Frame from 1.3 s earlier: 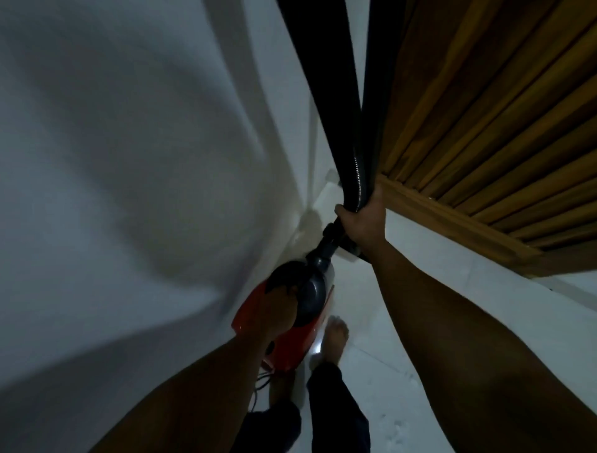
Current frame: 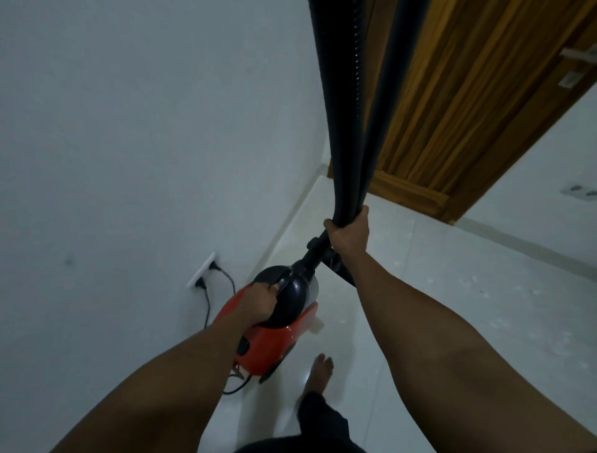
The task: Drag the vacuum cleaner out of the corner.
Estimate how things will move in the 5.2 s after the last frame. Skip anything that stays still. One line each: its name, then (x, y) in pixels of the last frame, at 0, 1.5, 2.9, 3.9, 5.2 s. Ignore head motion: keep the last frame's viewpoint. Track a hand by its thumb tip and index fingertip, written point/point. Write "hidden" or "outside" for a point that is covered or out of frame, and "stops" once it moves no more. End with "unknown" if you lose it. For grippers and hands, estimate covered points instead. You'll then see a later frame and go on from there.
red and black vacuum cleaner canister: (275, 318) outside outside outside outside
black vacuum wand with hose and floor nozzle: (359, 191) (299, 452) (297, 408) (292, 415) (294, 412)
left hand: (274, 283)/(272, 294) outside outside outside outside
right hand: (326, 221)/(347, 209) outside (278, 416)/(296, 403) (273, 419)/(292, 407) (277, 425)/(289, 411)

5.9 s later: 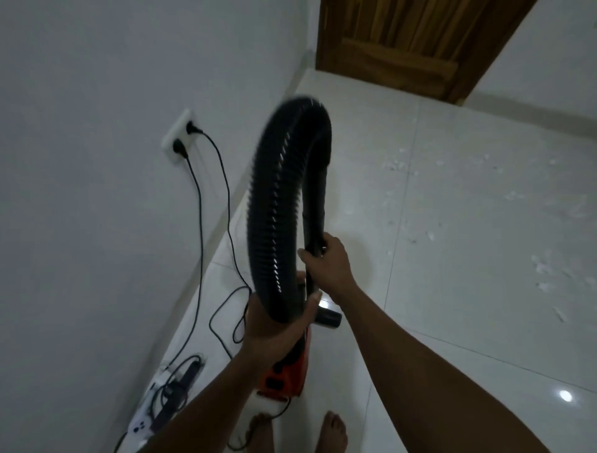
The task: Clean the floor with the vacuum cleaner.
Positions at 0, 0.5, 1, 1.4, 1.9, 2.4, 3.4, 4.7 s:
black vacuum wand with hose and floor nozzle: (315, 229) (297, 314) (269, 365) (279, 360) (286, 342) (294, 320) (339, 263) (368, 112)
left hand: (323, 297)/(309, 276) (255, 404)/(279, 384) (238, 434)/(251, 359) (243, 436)/(253, 379) (257, 445)/(257, 401) (270, 435)/(262, 384) (340, 333)/(330, 302) (377, 123)/(367, 122)
right hand: (299, 252)/(306, 248) (306, 278)/(286, 287) (267, 344)/(258, 357) (261, 355)/(264, 359) (278, 344)/(266, 352) (286, 341)/(294, 321) (328, 286)/(331, 275) (357, 140)/(357, 144)

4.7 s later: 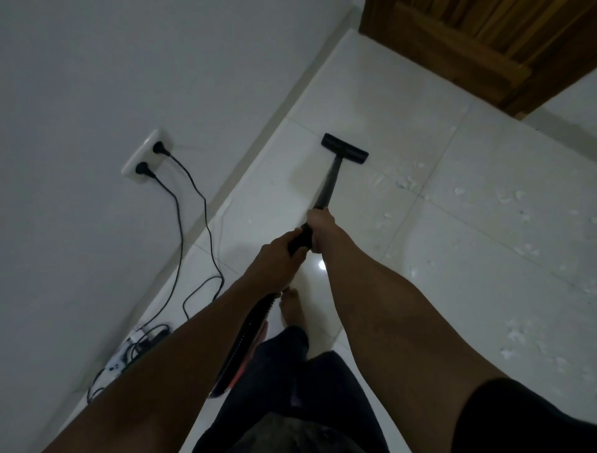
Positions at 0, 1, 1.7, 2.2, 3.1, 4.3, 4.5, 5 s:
black vacuum wand with hose and floor nozzle: (324, 199) (382, 75) (380, 64) (365, 103) (336, 331) outside outside outside
left hand: (305, 242)/(305, 227) (378, 95)/(375, 90) (371, 85)/(369, 78) (349, 136)/(348, 127) (302, 426)/(307, 385) outside outside outside
right hand: (312, 216)/(319, 211) (370, 99)/(373, 98) (367, 84)/(378, 84) (349, 127)/(360, 124) (318, 335)/(332, 313) outside outside outside

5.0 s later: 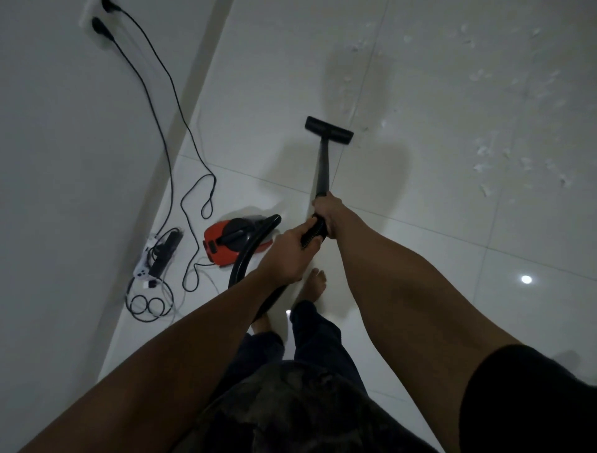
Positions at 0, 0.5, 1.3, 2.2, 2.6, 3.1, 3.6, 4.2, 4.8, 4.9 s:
black vacuum wand with hose and floor nozzle: (322, 189) (336, 145) (326, 54) outside outside outside outside outside outside outside
left hand: (318, 234)/(321, 215) (336, 183)/(335, 166) (314, 76)/(316, 77) outside outside outside outside outside outside outside
right hand: (318, 204)/(316, 202) (329, 166)/(328, 169) (318, 82)/(324, 84) (348, 5)/(359, 4) outside outside outside outside outside outside

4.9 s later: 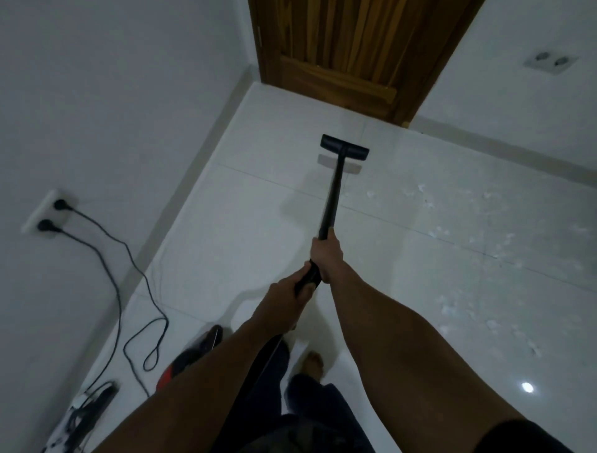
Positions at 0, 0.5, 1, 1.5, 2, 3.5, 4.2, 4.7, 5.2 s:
black vacuum wand with hose and floor nozzle: (327, 222) (299, 364) outside outside outside (341, 330) (354, 229) (370, 176) (366, 130)
left hand: (310, 281)/(312, 260) outside/(276, 431) outside outside outside (331, 404)/(332, 378) (340, 269)/(344, 261) (362, 204)/(362, 196) (366, 154)/(362, 147)
right hand: (317, 237)/(330, 226) (289, 370)/(307, 347) outside outside outside (330, 347)/(339, 328) (344, 251)/(357, 238) (362, 198)/(372, 189) (358, 150)/(365, 145)

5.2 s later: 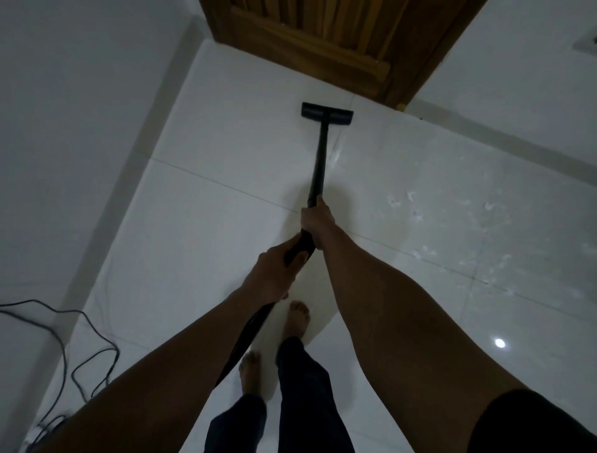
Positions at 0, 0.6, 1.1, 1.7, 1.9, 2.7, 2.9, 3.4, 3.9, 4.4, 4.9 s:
black vacuum wand with hose and floor nozzle: (315, 190) (319, 188) (303, 277) outside outside outside outside outside outside outside (359, 389)
left hand: (304, 249)/(303, 228) (307, 249)/(302, 228) (274, 363)/(275, 333) outside outside outside outside outside outside outside outside
right hand: (307, 211)/(321, 195) (308, 205)/(323, 192) (290, 288)/(312, 269) outside outside outside outside outside outside outside (339, 391)/(353, 368)

